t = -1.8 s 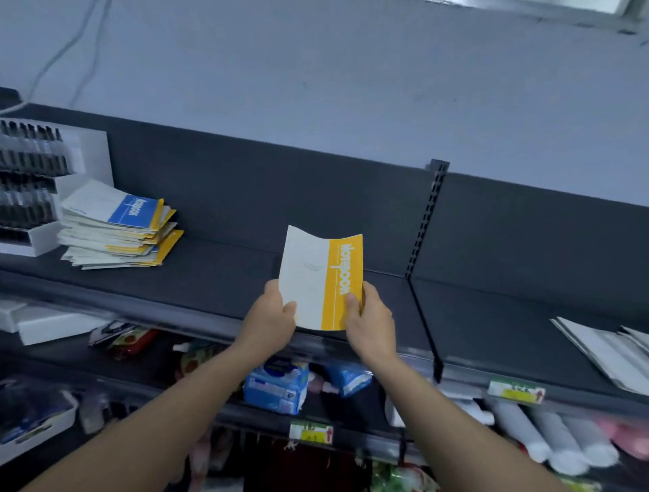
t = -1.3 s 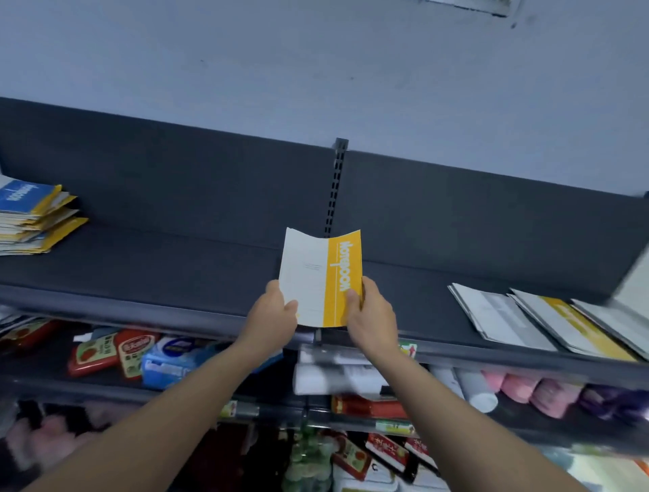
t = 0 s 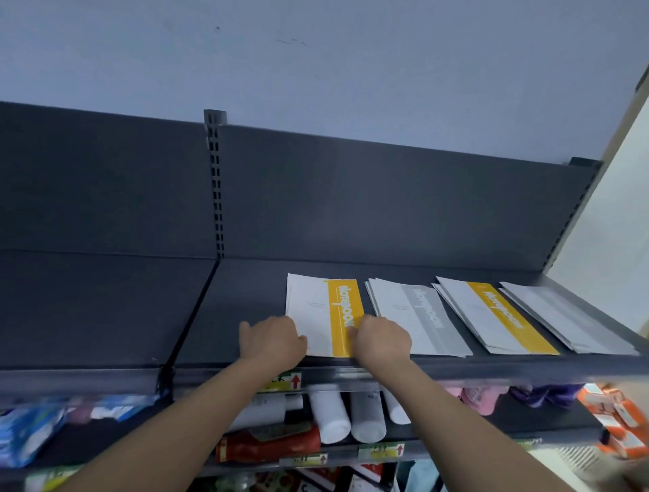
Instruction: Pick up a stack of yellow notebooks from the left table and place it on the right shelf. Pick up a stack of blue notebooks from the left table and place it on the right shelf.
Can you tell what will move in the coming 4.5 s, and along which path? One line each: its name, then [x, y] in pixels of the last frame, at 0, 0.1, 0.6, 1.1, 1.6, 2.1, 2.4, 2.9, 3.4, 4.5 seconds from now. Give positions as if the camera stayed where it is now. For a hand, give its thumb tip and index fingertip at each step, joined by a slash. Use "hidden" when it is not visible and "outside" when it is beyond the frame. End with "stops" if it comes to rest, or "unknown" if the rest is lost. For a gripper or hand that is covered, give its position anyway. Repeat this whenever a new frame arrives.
left hand: [298, 329]/[285, 341] [299, 330]/[283, 344] [241, 318]/[229, 311] [0, 340]/outside outside outside outside outside outside outside
right hand: [354, 320]/[365, 326] [353, 321]/[364, 329] [306, 312]/[313, 295] [125, 327]/[131, 294] outside outside outside outside outside outside

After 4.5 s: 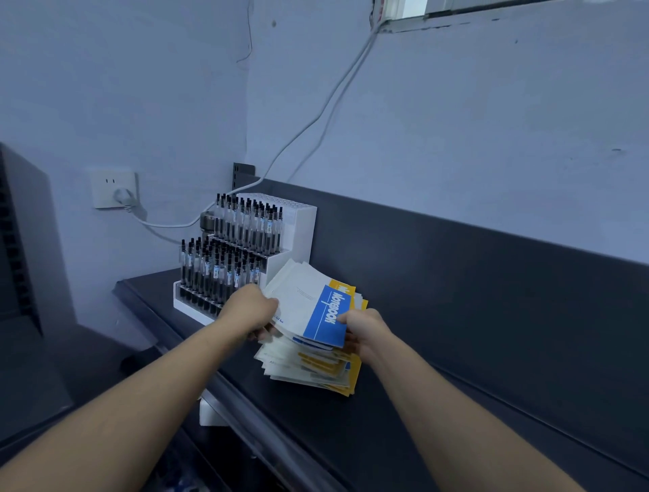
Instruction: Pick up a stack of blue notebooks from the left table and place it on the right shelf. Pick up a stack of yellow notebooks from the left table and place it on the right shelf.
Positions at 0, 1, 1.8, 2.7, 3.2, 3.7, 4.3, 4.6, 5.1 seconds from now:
stack of blue notebooks: [308, 306] [402, 353] outside outside outside outside stops
left hand: [269, 301]/[269, 309] [362, 349]/[360, 367] outside outside outside outside outside [371, 472]/[363, 434] [300, 357]/[292, 338]
right hand: [339, 323]/[342, 319] [442, 367]/[442, 367] outside unknown

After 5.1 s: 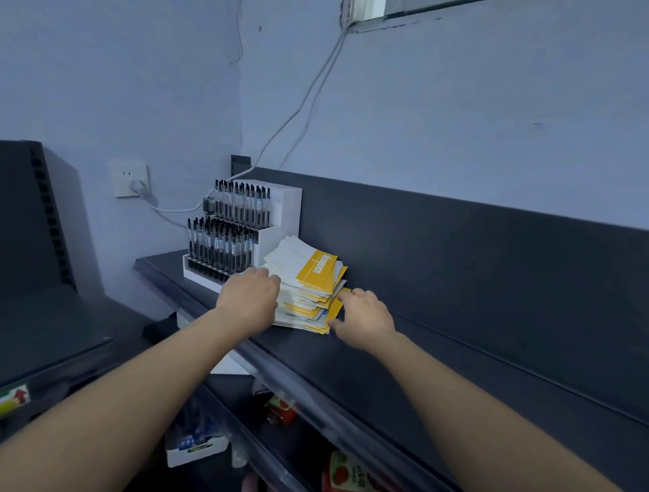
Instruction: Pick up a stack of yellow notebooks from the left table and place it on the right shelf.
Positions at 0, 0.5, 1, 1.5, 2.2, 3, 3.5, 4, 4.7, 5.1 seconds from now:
stack of yellow notebooks: [301, 264] [304, 262] [297, 263] [287, 262] [291, 292] [441, 374] [639, 469] outside hidden hidden
left hand: [277, 294]/[272, 281] [285, 257]/[272, 254] [278, 254]/[264, 255] [260, 259]/[252, 259] [259, 287]/[258, 288] [402, 378]/[398, 367] [585, 475]/[579, 466] outside unknown
right hand: [327, 317]/[338, 300] [300, 289]/[322, 281] [286, 292]/[313, 263] [281, 277]/[309, 262] [309, 293]/[305, 301] [482, 404]/[475, 378] outside outside unknown

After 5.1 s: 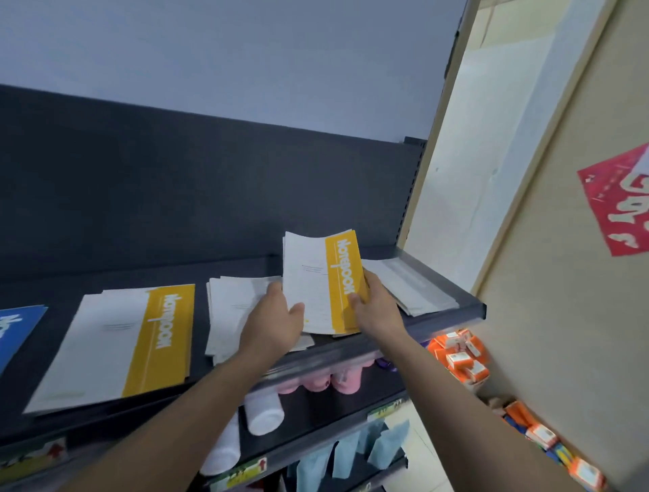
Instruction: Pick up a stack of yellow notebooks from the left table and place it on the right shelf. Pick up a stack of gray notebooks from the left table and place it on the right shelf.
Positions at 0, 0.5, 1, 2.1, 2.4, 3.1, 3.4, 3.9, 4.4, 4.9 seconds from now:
stack of yellow notebooks: [323, 283] [340, 293] [342, 295] hidden hidden hidden hidden hidden hidden hidden
left hand: [297, 298]/[286, 288] [329, 302]/[313, 299] [308, 294]/[285, 292] outside unknown
right hand: [354, 290]/[356, 271] [367, 292]/[369, 291] [352, 289]/[352, 278] outside outside unknown

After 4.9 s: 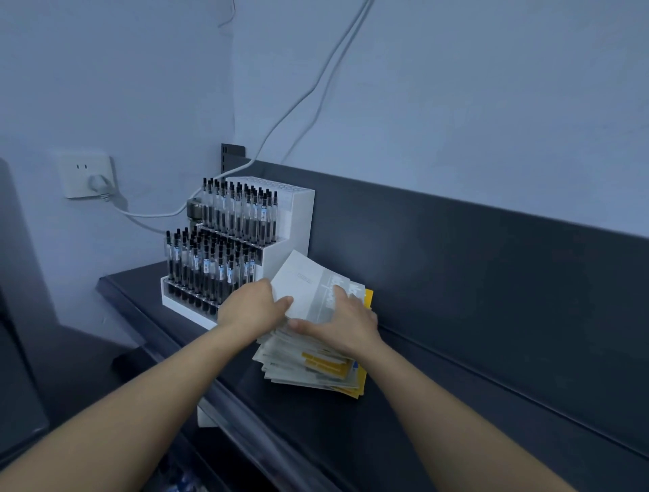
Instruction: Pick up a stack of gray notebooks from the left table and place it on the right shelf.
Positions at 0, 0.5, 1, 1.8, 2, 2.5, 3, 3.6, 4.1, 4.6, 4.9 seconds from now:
stack of gray notebooks: [315, 291] [310, 292] [310, 296] [304, 298] [306, 313] [310, 303] [302, 307] [306, 326] [345, 306] [492, 356] outside
left hand: [287, 292]/[269, 291] [277, 289]/[257, 295] [278, 295]/[259, 306] [263, 304]/[251, 315] [267, 324]/[264, 332] [269, 306]/[256, 315] [270, 325]/[267, 323] [272, 340]/[277, 318] [300, 319]/[298, 313] [474, 375]/[465, 388] outside
right hand: [284, 322]/[327, 295] [287, 341]/[325, 297] [295, 349]/[331, 309] [311, 336]/[335, 312] [306, 373]/[337, 325] [322, 352]/[337, 322] [327, 339]/[339, 301] [344, 349]/[359, 323] [379, 347]/[375, 335] [613, 426]/[593, 428] outside

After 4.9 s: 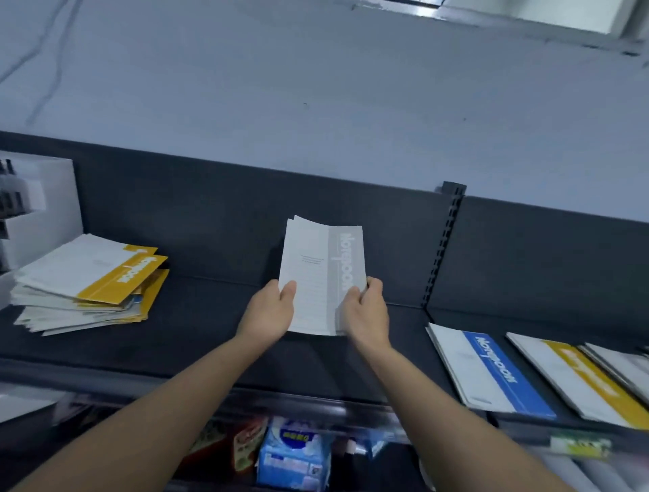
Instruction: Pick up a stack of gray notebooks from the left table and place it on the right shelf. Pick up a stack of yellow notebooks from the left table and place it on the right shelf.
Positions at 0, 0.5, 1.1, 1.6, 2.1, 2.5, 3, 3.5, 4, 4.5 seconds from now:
stack of gray notebooks: [322, 277] [436, 308] [558, 336] [603, 370] [593, 385] [585, 377] [587, 367] [587, 367] hidden hidden
left hand: [288, 276]/[290, 293] [443, 315]/[434, 329] [580, 337]/[559, 346] [643, 370]/[625, 383] outside/[625, 386] [638, 367]/[609, 362] [526, 367]/[511, 350] [393, 386]/[378, 368] [223, 384]/[212, 368] [129, 332]/[108, 320]
right hand: [358, 286]/[358, 279] [523, 335]/[516, 330] outside outside outside outside [578, 371]/[558, 343] [446, 381]/[429, 350] [298, 370]/[290, 338] [192, 336]/[197, 310]

